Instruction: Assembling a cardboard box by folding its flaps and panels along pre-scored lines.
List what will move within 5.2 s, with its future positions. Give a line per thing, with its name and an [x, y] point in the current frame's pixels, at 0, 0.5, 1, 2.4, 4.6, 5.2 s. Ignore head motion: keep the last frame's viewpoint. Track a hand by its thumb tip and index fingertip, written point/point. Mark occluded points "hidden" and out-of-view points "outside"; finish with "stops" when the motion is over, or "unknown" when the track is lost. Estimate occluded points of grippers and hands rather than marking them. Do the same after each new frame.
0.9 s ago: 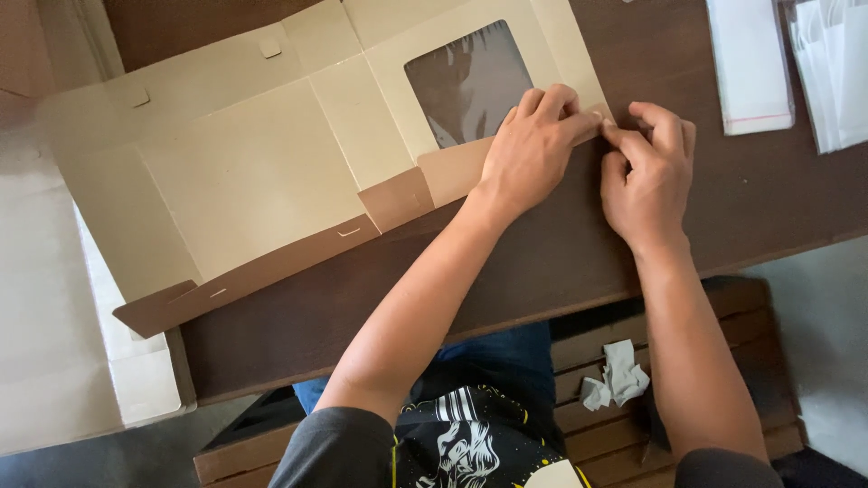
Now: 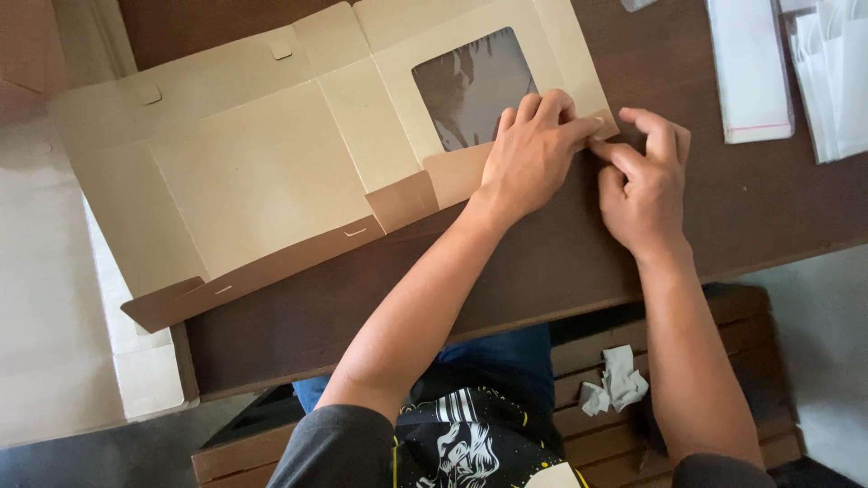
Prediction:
flat brown cardboard box blank with clear window: [343, 146] [343, 144] [343, 146] [358, 164] [369, 230] [348, 239]
left hand: [575, 133]/[592, 129] [549, 138]/[575, 136] [563, 142]/[571, 140] [243, 134]/[237, 159] [270, 324]/[262, 311] [242, 329]/[259, 330]
right hand: [622, 154]/[593, 146] [637, 145]/[617, 136] [614, 156]/[604, 144] [629, 154]/[632, 122] unknown

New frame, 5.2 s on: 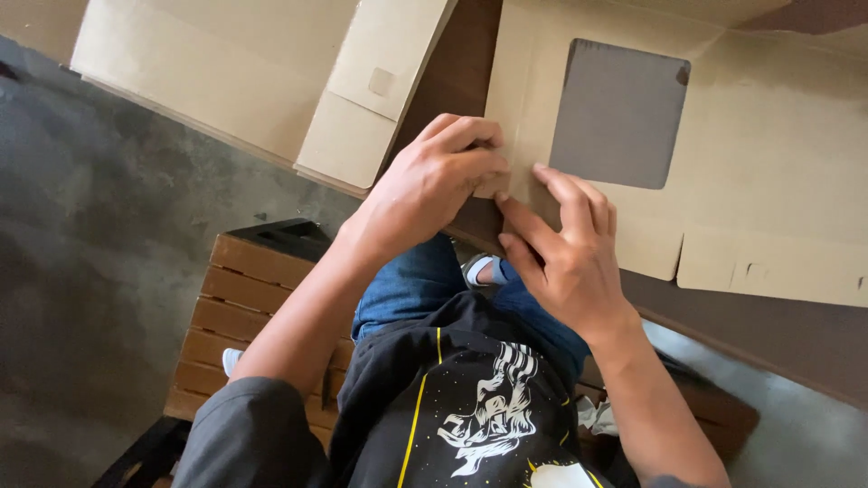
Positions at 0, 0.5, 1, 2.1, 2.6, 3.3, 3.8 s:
flat brown cardboard box blank with clear window: [766, 164] [782, 168] [800, 169] [826, 154] [825, 160] [812, 166] [816, 172]
left hand: [487, 168]/[501, 181] [491, 165]/[505, 176] [498, 184]/[508, 186] [540, 193]/[525, 182] [551, 183]/[550, 144] [522, 175]/[548, 178] [515, 176]/[564, 169]
right hand: [504, 233]/[499, 202] [508, 232]/[505, 201] [516, 239]/[522, 206] [699, 219]/[697, 211] [682, 203]/[741, 196] [606, 230]/[606, 209] [547, 226]/[542, 205]

